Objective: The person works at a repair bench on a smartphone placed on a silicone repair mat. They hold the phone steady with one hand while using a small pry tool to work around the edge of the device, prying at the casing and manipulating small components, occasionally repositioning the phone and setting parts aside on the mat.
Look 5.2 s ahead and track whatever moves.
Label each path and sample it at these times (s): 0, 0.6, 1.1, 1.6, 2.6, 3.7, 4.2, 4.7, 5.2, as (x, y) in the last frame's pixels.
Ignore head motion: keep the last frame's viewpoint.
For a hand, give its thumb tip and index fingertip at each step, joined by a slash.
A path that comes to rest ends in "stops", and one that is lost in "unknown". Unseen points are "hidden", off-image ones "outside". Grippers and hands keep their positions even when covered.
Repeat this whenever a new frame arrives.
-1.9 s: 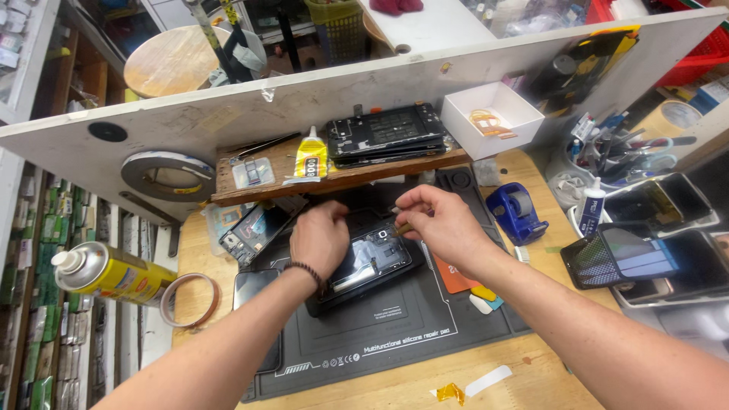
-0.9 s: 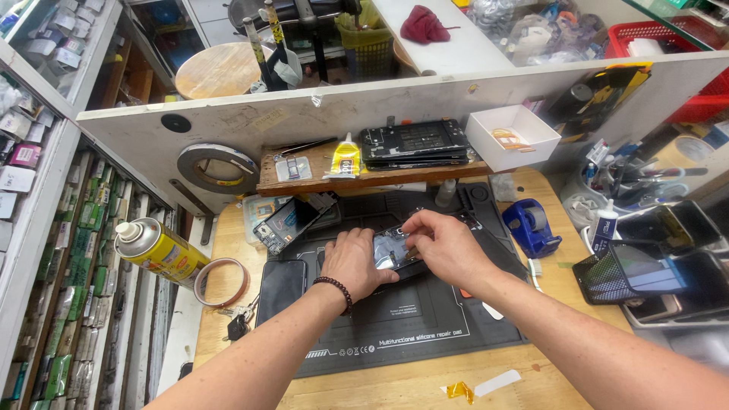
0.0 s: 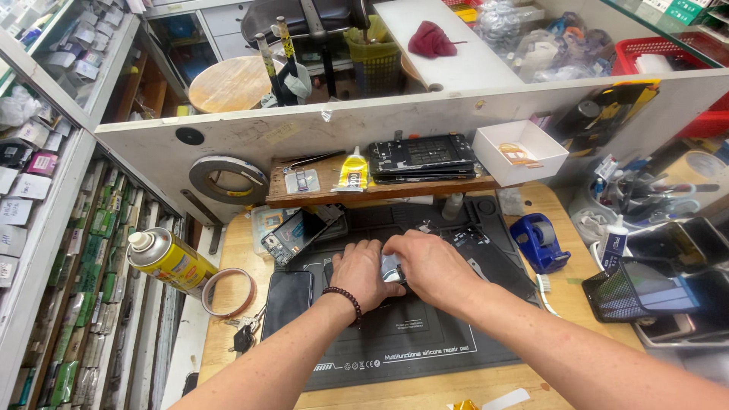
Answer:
small brass screwdriver-like tool: hidden hidden hidden (411, 262) (429, 239) (437, 246) (430, 245) (424, 247) hidden
left hand: (400, 294)/(383, 255) (400, 295)/(379, 256) (400, 292)/(379, 256) (402, 293)/(380, 250) (360, 225)/(367, 219) (402, 288)/(382, 243) stops
right hand: (399, 256)/(388, 251) (405, 250)/(414, 255) (403, 255)/(412, 251) (423, 259)/(400, 254) (430, 237)/(425, 224) (438, 251)/(431, 236) (435, 254)/(425, 240) (428, 255)/(417, 240) (411, 252)/(410, 250)

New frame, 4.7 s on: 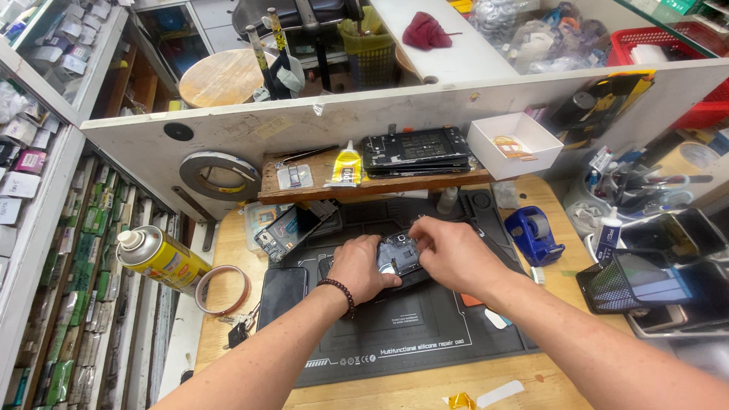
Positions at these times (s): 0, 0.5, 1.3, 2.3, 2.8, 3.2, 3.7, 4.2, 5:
small brass screwdriver-like tool: (419, 241) hidden hidden (408, 239) (421, 240) (421, 227) (434, 235) (432, 238) (422, 229)
left hand: (399, 284)/(378, 240) (400, 284)/(379, 238) (400, 285)/(379, 240) (399, 284)/(379, 239) (398, 266)/(387, 247) (369, 228)/(369, 228) (358, 220)/(363, 212) (397, 284)/(379, 247) (394, 289)/(376, 254)
right hand: (424, 249)/(413, 235) (407, 246)/(406, 245) (403, 249)/(403, 240) (428, 247)/(409, 239) (425, 233)/(419, 219) (429, 221)/(424, 210) (438, 231)/(431, 221) (435, 233)/(429, 225) (425, 227)/(422, 219)

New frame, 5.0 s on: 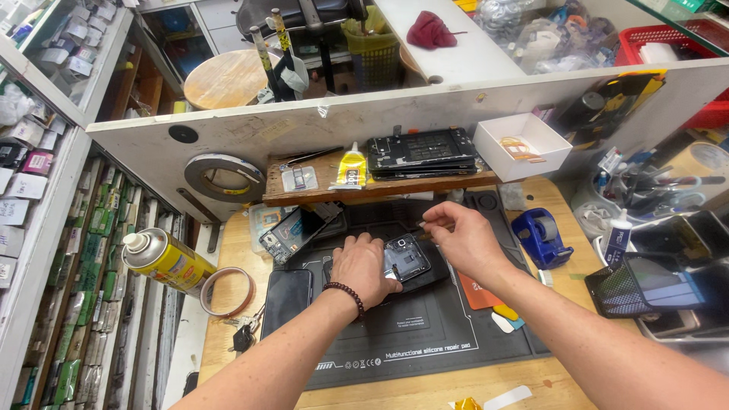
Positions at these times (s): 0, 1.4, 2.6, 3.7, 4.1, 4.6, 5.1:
right hand: (430, 228)/(427, 220) (418, 226)/(410, 216) (426, 221)/(418, 214) (427, 224)/(421, 216) (424, 223)/(421, 214) (424, 224)/(421, 214) (427, 227)/(425, 220)

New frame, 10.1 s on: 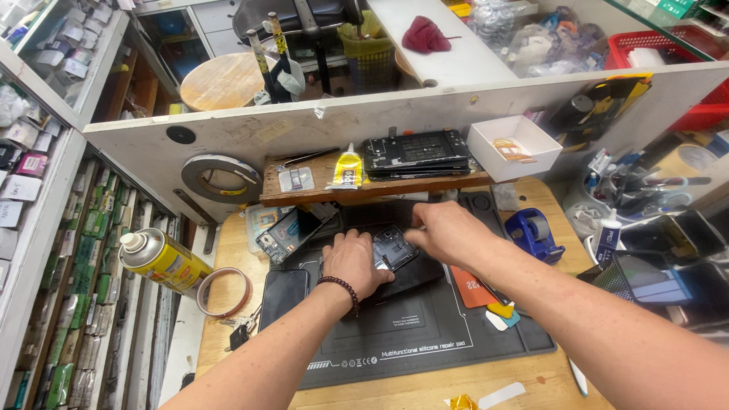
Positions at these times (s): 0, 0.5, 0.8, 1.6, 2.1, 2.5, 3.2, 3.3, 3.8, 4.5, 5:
opened black smartphone: (372, 259) (373, 259) (373, 259) (374, 259) (373, 258) (382, 266) (375, 275) (375, 275) (375, 275) (384, 268) (386, 267)
small brass screwdriver-like tool: hidden hidden hidden (411, 231) (420, 233) (428, 235) (426, 239) (428, 242) (430, 241) (390, 245) (379, 250)
left hand: (392, 280)/(368, 252) (393, 280)/(369, 252) (392, 279)/(368, 251) (392, 280)/(368, 251) (391, 280)/(368, 253) (398, 275)/(380, 236) (363, 218)/(359, 221) (360, 221)/(358, 222) (339, 259)/(331, 243) (366, 293)/(349, 249) (372, 293)/(355, 251)
right hand: (413, 236)/(419, 228) (416, 235)/(406, 225) (419, 226)/(414, 221) (419, 233)/(408, 225) (430, 236)/(413, 226) (435, 225)/(429, 214) (437, 227)/(433, 219) (440, 230)/(436, 222) (439, 229)/(435, 222) (390, 237)/(386, 228) (385, 245)/(377, 236)

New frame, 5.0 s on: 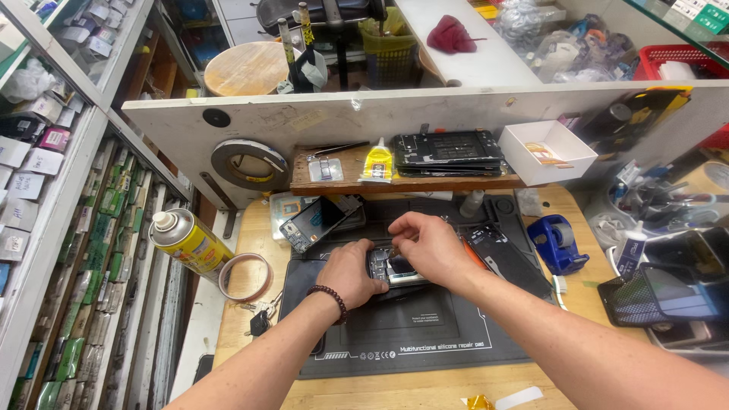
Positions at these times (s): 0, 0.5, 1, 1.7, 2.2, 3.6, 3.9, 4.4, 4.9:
small brass screwdriver-like tool: (395, 247) hidden hidden hidden hidden (392, 251) (392, 249) (428, 240) (427, 242)
left hand: (385, 289)/(370, 247) (386, 292)/(376, 251) (384, 285)/(364, 251) (382, 271)/(377, 263) (384, 272)/(378, 261) (378, 271)/(372, 259) (377, 268)/(373, 259) (381, 216)/(378, 219) (374, 216)/(378, 213)
right hand: (402, 242)/(394, 233) (377, 238)/(384, 239) (366, 249)/(363, 245) (381, 242)/(367, 240) (381, 246)/(365, 237) (399, 239)/(392, 231) (398, 234)/(391, 227) (434, 229)/(431, 221) (431, 229)/(429, 222)

